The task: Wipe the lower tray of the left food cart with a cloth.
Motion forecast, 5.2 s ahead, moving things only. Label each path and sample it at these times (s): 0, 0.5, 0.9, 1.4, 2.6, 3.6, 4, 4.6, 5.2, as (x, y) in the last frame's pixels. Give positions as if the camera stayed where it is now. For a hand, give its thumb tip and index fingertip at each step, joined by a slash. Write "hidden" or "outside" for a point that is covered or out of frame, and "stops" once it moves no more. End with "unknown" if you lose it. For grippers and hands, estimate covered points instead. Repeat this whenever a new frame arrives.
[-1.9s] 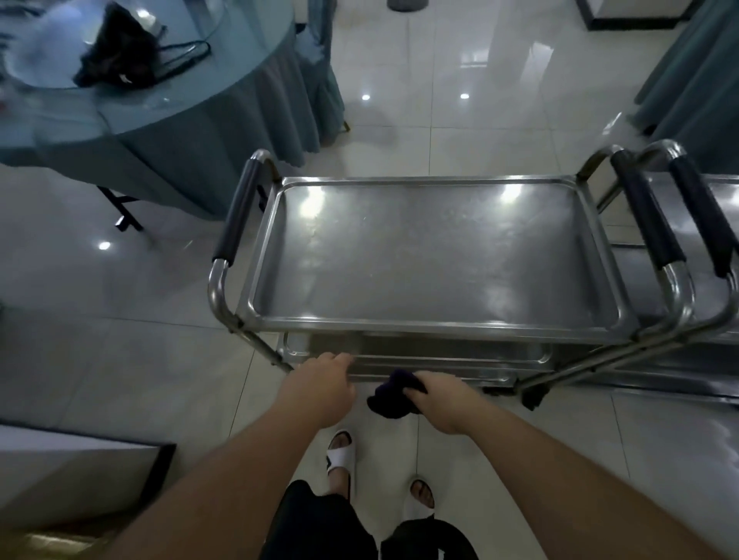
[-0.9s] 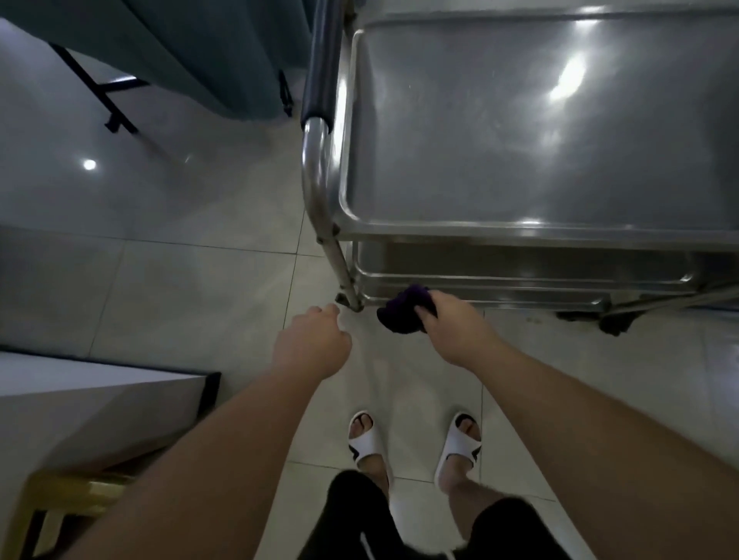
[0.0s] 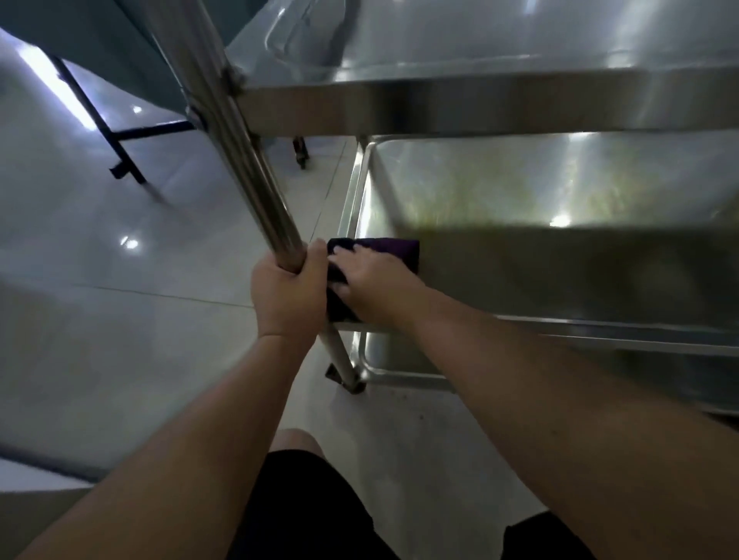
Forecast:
dark purple cloth: (369, 270) (514, 263) (365, 264) (413, 210) (382, 280) (589, 324) outside outside outside
left hand: (317, 242)/(321, 271) (316, 260)/(308, 278) (318, 260)/(319, 277) (316, 264)/(304, 284) (318, 260)/(312, 277) (437, 346)/(421, 330) (648, 348)/(625, 310) outside outside
right hand: (333, 280)/(332, 264) (484, 265)/(494, 238) (332, 289)/(326, 255) (382, 210)/(396, 190) (343, 305)/(343, 280) (562, 360)/(548, 306) (711, 362)/(695, 315) outside outside

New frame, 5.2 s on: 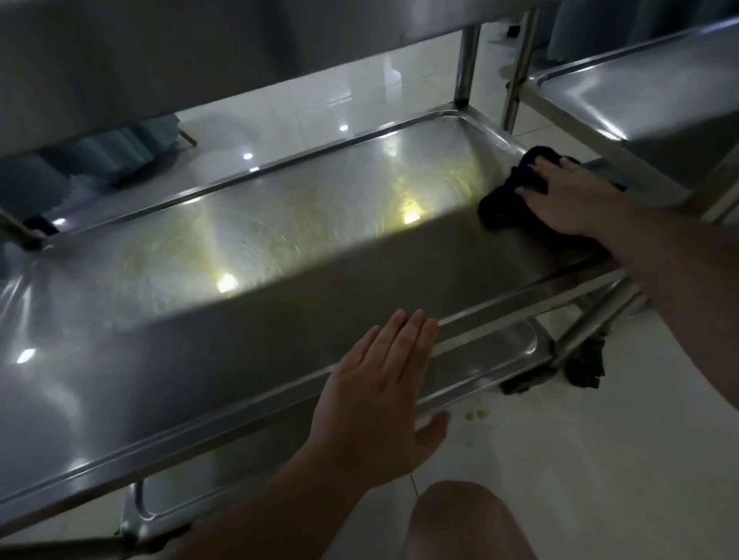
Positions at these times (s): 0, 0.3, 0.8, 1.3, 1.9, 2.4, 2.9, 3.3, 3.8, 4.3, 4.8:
dark purple cloth: (543, 193) (421, 228) (568, 233) (532, 222) (450, 235) (191, 319) (398, 264) (182, 362) (206, 301) (121, 390) (169, 449)
left hand: (442, 405)/(420, 321) (441, 410)/(419, 324) (441, 405)/(423, 318) (444, 405)/(427, 309) (86, 398)/(71, 365) (68, 395)/(64, 364) (59, 399)/(60, 367) (44, 403)/(60, 366) (26, 401)/outside outside (30, 472)/(21, 416)
right hand: (519, 190)/(523, 169) (389, 236)/(397, 208) (527, 231)/(553, 207) (486, 215)/(510, 192) (412, 236)/(422, 211) (147, 340)/(170, 301) (353, 267)/(384, 241) (136, 387)/(154, 336) (158, 313)/(191, 275) (60, 452)/(91, 376) (157, 499)/(127, 462)

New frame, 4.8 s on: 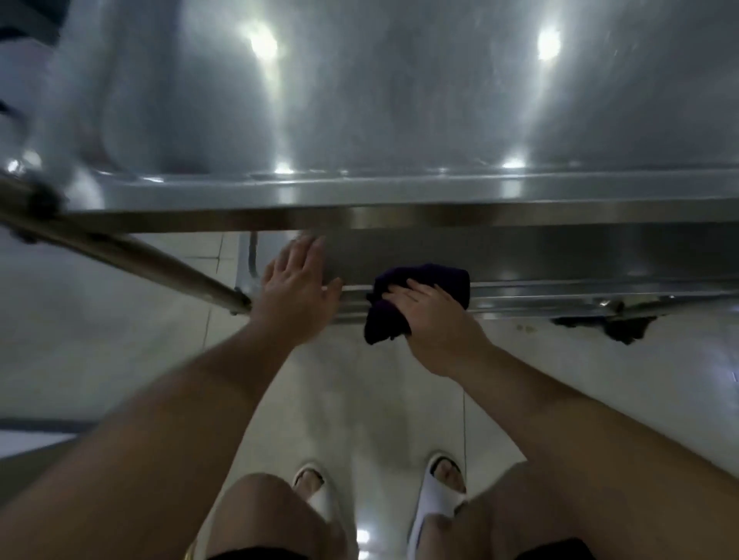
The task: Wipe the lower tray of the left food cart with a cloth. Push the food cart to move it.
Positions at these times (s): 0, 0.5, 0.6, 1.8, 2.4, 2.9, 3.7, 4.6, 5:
dark purple cloth: (416, 297) (489, 539) outside hidden outside outside outside outside outside
left hand: (340, 282)/(321, 243) outside/(188, 474) outside/(79, 548) unknown
right hand: (410, 322)/(384, 294) outside/(518, 525) outside/(501, 545) unknown

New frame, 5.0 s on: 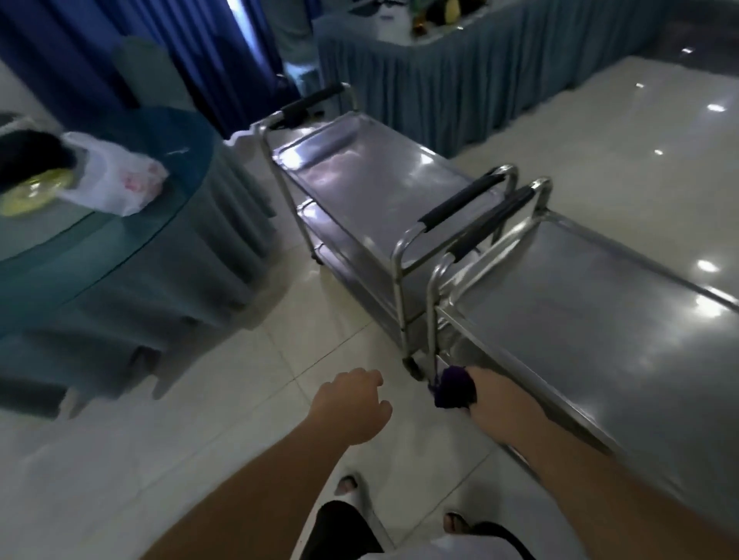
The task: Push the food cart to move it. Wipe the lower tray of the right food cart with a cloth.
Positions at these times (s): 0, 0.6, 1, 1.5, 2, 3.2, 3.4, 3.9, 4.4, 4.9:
dark purple cloth: (454, 388) (452, 397) (459, 397) (461, 352) (463, 355) (480, 343) (499, 365) (486, 322) (494, 309) (468, 349)
left hand: (387, 398)/(379, 377) (399, 359)/(403, 348) (418, 376)/(421, 364) (439, 338)/(435, 324) (444, 330)/(442, 338) (443, 327)/(434, 336) (443, 327)/(435, 336) (443, 328)/(434, 338) (444, 329)/(433, 337) (445, 328)/(441, 339)
right hand: (468, 405)/(460, 379) (460, 412)/(461, 397) (466, 413)/(469, 398) (459, 366)/(470, 346) (447, 351)/(459, 341) (467, 345)/(477, 331) (487, 367)/(495, 352) (470, 318)/(482, 308) (478, 305)/(487, 298) (449, 343)/(461, 330)

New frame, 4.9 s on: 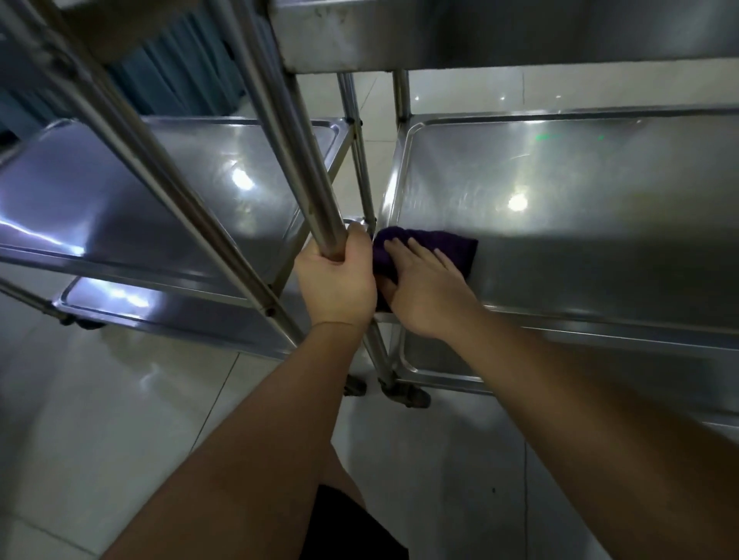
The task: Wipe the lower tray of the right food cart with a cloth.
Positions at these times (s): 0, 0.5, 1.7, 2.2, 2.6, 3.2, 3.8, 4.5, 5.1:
dark purple cloth: (423, 260) (497, 303) outside outside outside outside outside outside outside
left hand: (355, 223)/(362, 255) (358, 235)/(362, 256) outside outside outside outside outside outside outside
right hand: (381, 273)/(387, 236) (466, 324)/(463, 277) outside outside outside outside outside outside outside

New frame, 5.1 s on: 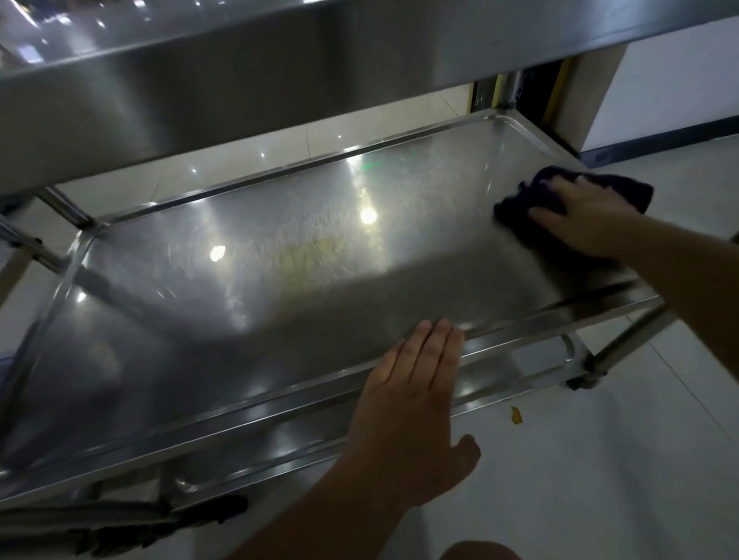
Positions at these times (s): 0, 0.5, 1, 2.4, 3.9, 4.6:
dark purple cloth: (569, 208) (351, 274) (366, 275) (309, 283) (356, 370) (258, 507)
left hand: (480, 435)/(458, 325) (472, 434)/(455, 328) (130, 366)/(124, 337) (126, 387)/(99, 345) (279, 340)/(274, 323) (194, 486)/(202, 439)
right hand: (529, 209)/(539, 183) (329, 301)/(325, 259) (319, 288)/(348, 251) (266, 282)/(303, 251) (321, 423)/(334, 344) (271, 528)/(234, 511)

